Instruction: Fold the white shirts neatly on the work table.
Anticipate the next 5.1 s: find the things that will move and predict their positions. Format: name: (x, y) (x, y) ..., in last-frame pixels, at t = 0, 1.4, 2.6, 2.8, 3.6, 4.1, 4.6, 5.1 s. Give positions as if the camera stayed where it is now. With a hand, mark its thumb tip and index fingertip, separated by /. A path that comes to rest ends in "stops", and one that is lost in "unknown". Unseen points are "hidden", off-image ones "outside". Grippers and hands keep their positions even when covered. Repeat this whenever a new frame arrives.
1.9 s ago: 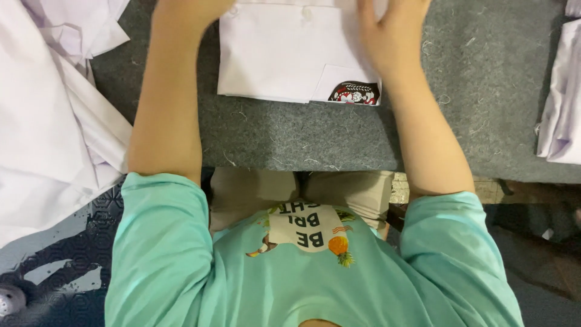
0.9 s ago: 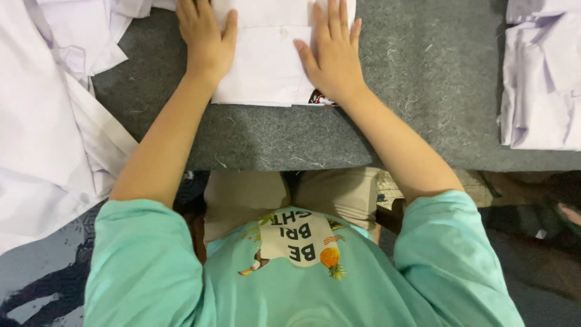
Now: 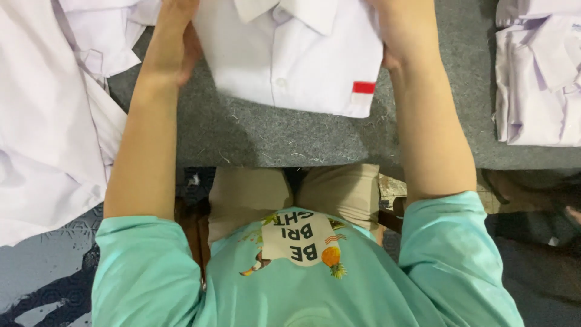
folded white collared shirt with red flag patch: (290, 50) (304, 43) (307, 60) stops
left hand: outside outside (253, 2)/(261, 0) (255, 2)/(262, 3) (249, 8)/(247, 27) (251, 19)/(254, 23) (252, 23)/(249, 23) (255, 38)/(257, 43)
right hand: outside outside (352, 8)/(355, 13) outside/(365, 5) (365, 2)/(370, 17) (356, 18)/(357, 28) (355, 20)/(359, 23) (363, 34)/(362, 39)

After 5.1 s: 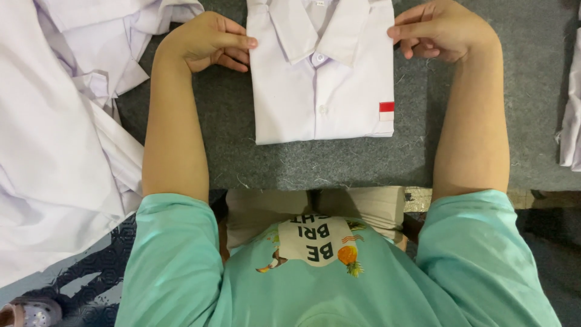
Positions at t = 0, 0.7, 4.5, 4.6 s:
left hand: (258, 47)/(260, 50) (255, 18)/(254, 36) unknown
right hand: (390, 34)/(388, 39) (389, 16)/(391, 32) (361, 150)/(370, 154) (360, 145)/(364, 152)

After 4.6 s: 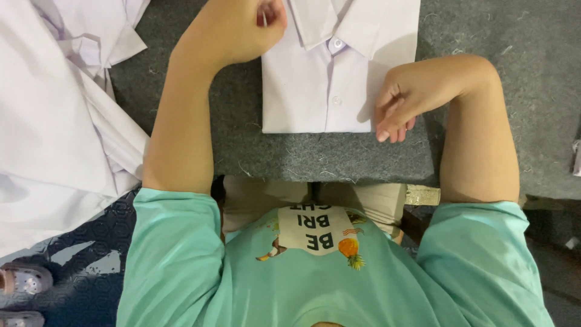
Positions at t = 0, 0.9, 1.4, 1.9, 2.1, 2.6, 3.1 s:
left hand: (276, 15)/(267, 27) (288, 89)/(259, 83) (289, 77)/(248, 87) (258, 74)/(252, 88) (274, 72)/(251, 87) (256, 86)/(241, 87) (272, 95)/(245, 99)
right hand: (380, 136)/(382, 143) (367, 126)/(379, 135) (368, 124)/(375, 136) (365, 122)/(373, 132) (365, 123)/(373, 132) (368, 122)/(375, 131) (373, 114)/(376, 125)

